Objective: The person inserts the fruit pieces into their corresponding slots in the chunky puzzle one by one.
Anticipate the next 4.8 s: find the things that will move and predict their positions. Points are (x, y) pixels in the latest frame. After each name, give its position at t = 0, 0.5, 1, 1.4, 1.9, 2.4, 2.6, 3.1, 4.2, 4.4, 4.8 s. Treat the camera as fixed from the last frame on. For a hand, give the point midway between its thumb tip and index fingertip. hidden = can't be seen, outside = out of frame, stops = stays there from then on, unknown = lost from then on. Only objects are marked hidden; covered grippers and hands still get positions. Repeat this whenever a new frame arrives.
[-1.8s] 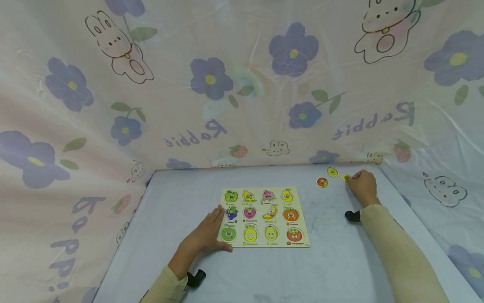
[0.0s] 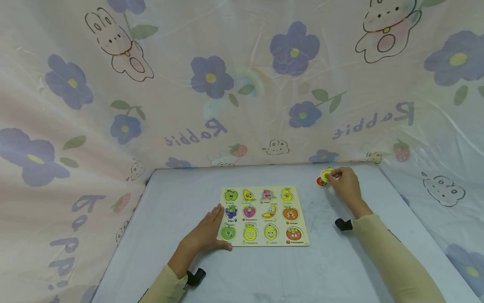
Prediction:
yellow pineapple puzzle piece: (326, 176) (313, 178) (301, 183) (291, 190) (281, 199) (271, 206) (267, 209) (258, 219) (250, 232) stops
right hand: (333, 177) (320, 179) (307, 185) (297, 191) (285, 199) (275, 206) (271, 210) (262, 220) (252, 234) stops

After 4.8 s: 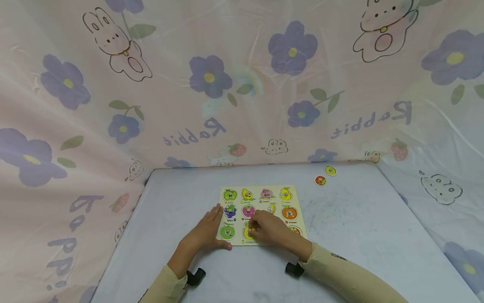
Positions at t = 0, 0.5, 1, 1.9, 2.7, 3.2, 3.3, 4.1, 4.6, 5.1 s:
right hand: (251, 234) (257, 234) (270, 222) (306, 188) (326, 172) (333, 168) (335, 169) (335, 171) (335, 171) (338, 175)

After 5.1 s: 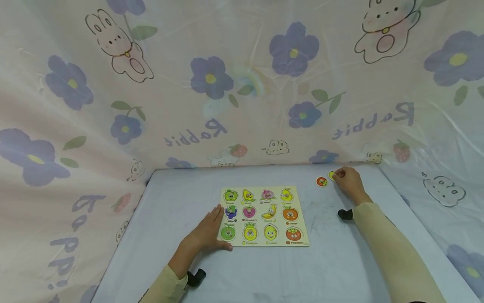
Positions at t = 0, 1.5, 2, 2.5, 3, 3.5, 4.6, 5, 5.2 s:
yellow lemon puzzle piece: (334, 175) (311, 182) (302, 188) (295, 196) (288, 206) (280, 216) (270, 232) stops
right hand: (339, 176) (316, 183) (308, 189) (300, 198) (292, 207) (285, 219) (273, 234) stops

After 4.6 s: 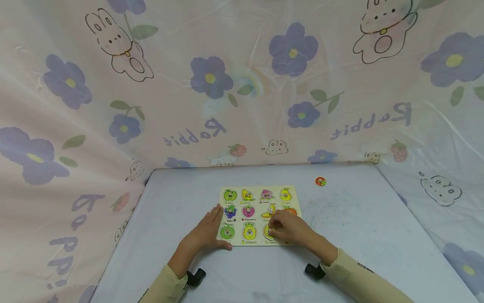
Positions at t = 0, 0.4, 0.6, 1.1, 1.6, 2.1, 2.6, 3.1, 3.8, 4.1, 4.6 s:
right hand: (272, 234) (272, 234) (272, 234) (280, 231) (292, 214) (306, 194) (319, 184) (325, 180) stops

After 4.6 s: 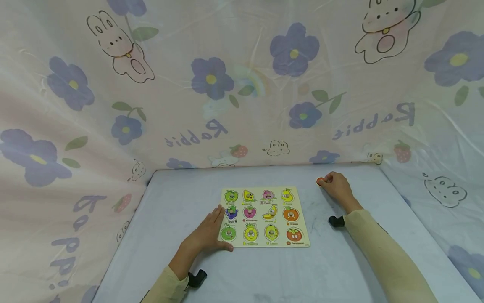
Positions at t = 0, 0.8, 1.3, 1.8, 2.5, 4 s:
red-orange persimmon puzzle piece: (321, 181) (320, 181) (315, 185) (309, 192) (301, 205) hidden
right hand: (325, 183) (325, 182) (322, 186) (316, 193) (307, 206) unknown

